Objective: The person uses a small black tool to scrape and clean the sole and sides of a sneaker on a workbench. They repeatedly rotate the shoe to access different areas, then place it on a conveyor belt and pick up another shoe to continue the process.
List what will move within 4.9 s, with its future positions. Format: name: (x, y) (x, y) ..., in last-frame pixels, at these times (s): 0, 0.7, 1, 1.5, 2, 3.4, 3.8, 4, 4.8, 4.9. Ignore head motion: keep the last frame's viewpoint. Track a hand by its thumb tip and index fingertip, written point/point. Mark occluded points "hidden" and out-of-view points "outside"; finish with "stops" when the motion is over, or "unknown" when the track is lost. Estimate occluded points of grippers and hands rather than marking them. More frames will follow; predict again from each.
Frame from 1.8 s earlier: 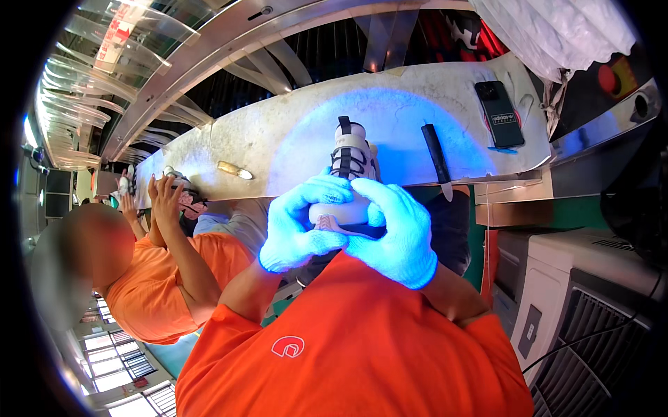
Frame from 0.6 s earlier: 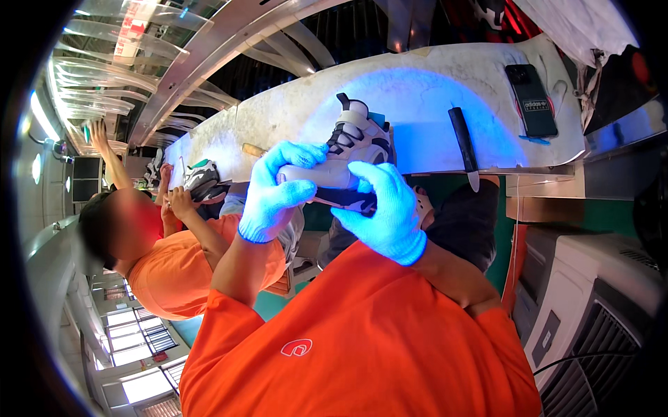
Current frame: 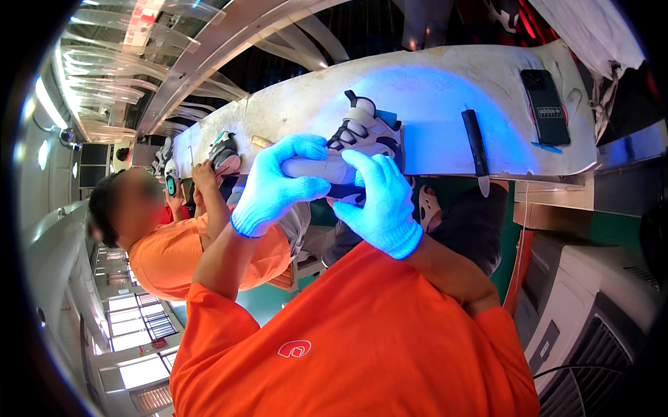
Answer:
white and gray sneaker with dark sole: (350, 154) (340, 168) (340, 172) (335, 170) (337, 169) (331, 170) (334, 172) (336, 173) (341, 167) (343, 167)
left hand: (326, 190)/(322, 152) (320, 208)/(315, 162) (313, 208)/(311, 159) (304, 214)/(310, 168) (309, 210)/(313, 162) (303, 199)/(304, 156) (311, 206)/(308, 160) (316, 206)/(311, 161) (312, 211)/(321, 155) (312, 210)/(324, 157)
right hand: (335, 200)/(346, 153) (321, 212)/(336, 164) (335, 219)/(356, 194) (334, 209)/(351, 190) (338, 214)/(358, 189) (338, 209)/(354, 188) (335, 211)/(350, 191) (334, 211)/(348, 192) (345, 208)/(361, 183) (347, 209)/(363, 184)

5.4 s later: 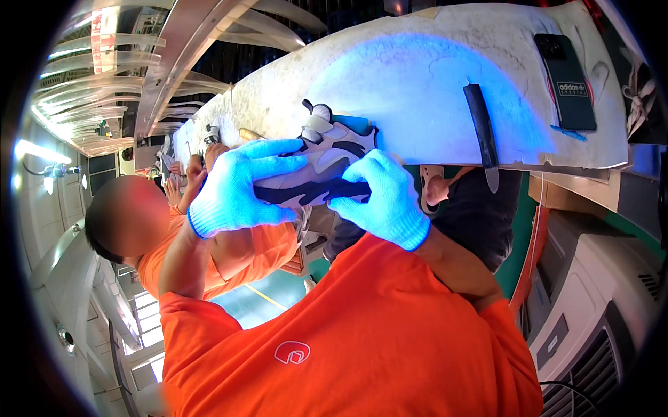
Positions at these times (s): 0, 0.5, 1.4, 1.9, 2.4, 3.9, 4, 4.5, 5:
white and gray sneaker with dark sole: (326, 162) (324, 169) (326, 171) (328, 169) (324, 162) (356, 185) (330, 194) (313, 194) (367, 197)
left hand: (289, 220)/(300, 161) (313, 205)/(307, 166) (320, 202)/(304, 158) (326, 196)/(295, 158) (343, 184)/(302, 165) (378, 237)/(365, 200) (350, 253)/(336, 216) (322, 265)/(301, 247) (357, 271)/(349, 256)
right hand: (336, 201)/(351, 179) (333, 209)/(344, 189) (332, 207)/(338, 164) (331, 205)/(337, 156) (332, 205)/(336, 154) (323, 248)/(334, 184) (303, 255)/(309, 199) (278, 284)/(305, 209) (348, 288)/(351, 241)

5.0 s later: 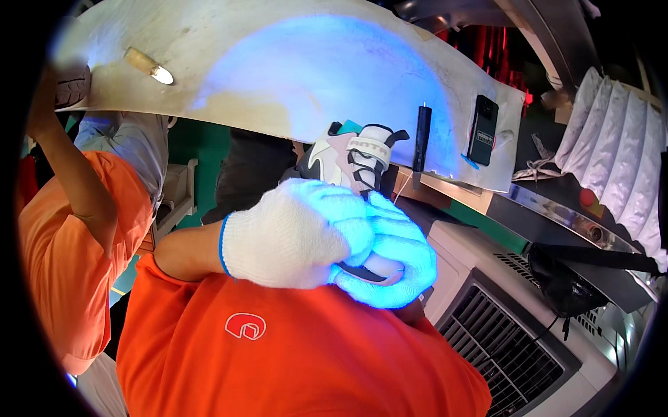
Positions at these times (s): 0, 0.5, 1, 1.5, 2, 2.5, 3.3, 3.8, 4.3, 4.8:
white and gray sneaker with dark sole: (355, 188) (364, 195) (368, 196) (366, 194) (361, 188) (354, 181) (355, 179) (376, 162) (352, 128) (346, 128)
left hand: (341, 263)/(346, 251) (363, 281)/(357, 238) (365, 261)/(362, 242) (365, 262)/(357, 239) (362, 263)/(351, 229) (362, 270)/(361, 230) (346, 241)/(334, 221) (374, 222)/(368, 198) (359, 175)/(377, 138) (325, 163)/(328, 139)
right hand: (322, 283)/(350, 235) (337, 270)/(377, 232) (353, 270)/(376, 226) (390, 276)/(380, 228) (377, 273)/(384, 224) (344, 267)/(372, 209) (350, 272)/(383, 215) (394, 238)/(415, 189) (352, 178)/(371, 131) (356, 171)/(374, 126)

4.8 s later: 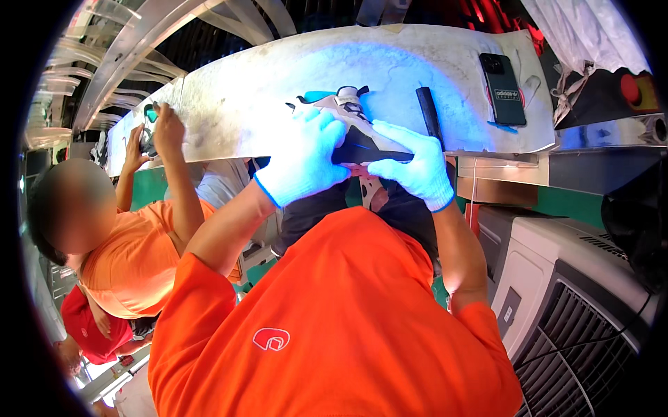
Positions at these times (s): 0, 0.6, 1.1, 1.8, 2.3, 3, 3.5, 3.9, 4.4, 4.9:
white and gray sneaker with dark sole: (350, 133) (348, 133) (352, 128) (345, 134) (386, 101) (393, 84) (393, 125) (390, 121) (388, 125) (389, 129)
left hand: (344, 168)/(333, 145) (348, 166)/(332, 140) (366, 169)/(346, 127) (294, 136)/(296, 100) (336, 139)/(342, 72) (355, 118)/(346, 66) (354, 161)/(355, 86) (347, 155)/(349, 79) (335, 156)/(343, 88) (336, 158)/(350, 90)
right hand: (371, 169)/(379, 125) (370, 172)/(381, 127) (366, 151)/(375, 129) (393, 118)/(400, 110) (418, 81)/(386, 69) (447, 109)/(415, 36) (429, 219)/(443, 70) (400, 215)/(436, 80) (383, 209)/(422, 86) (395, 208)/(416, 91)

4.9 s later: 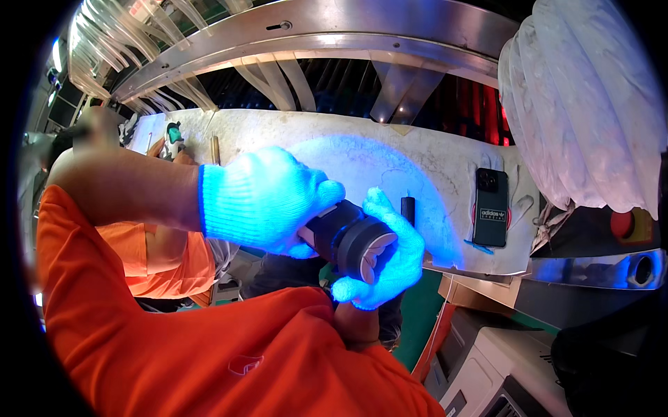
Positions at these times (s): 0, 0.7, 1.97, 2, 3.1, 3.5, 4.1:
white and gray sneaker with dark sole: (349, 240) (365, 258) (362, 275) (363, 276) (333, 261) (282, 230) (284, 219)
black-handled scraping knife: (408, 212) (408, 212) (408, 212) (408, 212) (408, 212) (408, 212) (375, 220)
left hand: (300, 249)/(329, 193) (327, 260)/(341, 224) (341, 300)/(346, 256) (340, 303)/(344, 259) (311, 297)/(318, 211) (276, 275)/(268, 181) (254, 262)/(269, 179)
right hand: (327, 308)/(386, 209) (395, 328)/(404, 206) (394, 306)/(441, 235) (391, 310)/(442, 238) (333, 309)/(402, 261) (305, 286)/(353, 235) (386, 192)/(382, 169)

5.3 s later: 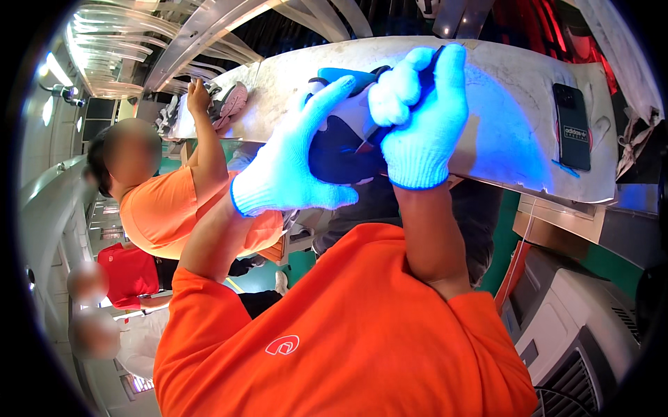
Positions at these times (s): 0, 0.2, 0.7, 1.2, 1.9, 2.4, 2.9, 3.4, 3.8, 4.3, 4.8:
white and gray sneaker with dark sole: (353, 127) (352, 130) (348, 134) (346, 145) (344, 158) (354, 151) (335, 140) (341, 144) (347, 148) stops
black-handled scraping knife: (402, 102) (406, 111) (389, 113) (379, 130) (363, 139) (356, 95) (359, 104) (372, 119) (385, 134) (378, 145) (376, 140)
left hand: (348, 190)/(350, 80) (353, 196)/(350, 78) (350, 194)/(348, 84) (360, 202)/(353, 90) (369, 202)/(354, 100) (366, 211)/(327, 98) (344, 199)/(320, 101) (354, 194)/(331, 115) (356, 197)/(338, 127) (352, 198)/(341, 136) (352, 198)/(342, 136)
right hand: (472, 56)/(423, 62) (479, 65)/(438, 64) (451, 48)/(410, 59) (460, 52)/(413, 72) (407, 44)/(375, 78) outside/(388, 23) (372, 41)/(358, 66) (439, 62)/(395, 76) (454, 81)/(405, 88) (445, 79)/(401, 90) (450, 80)/(390, 90)

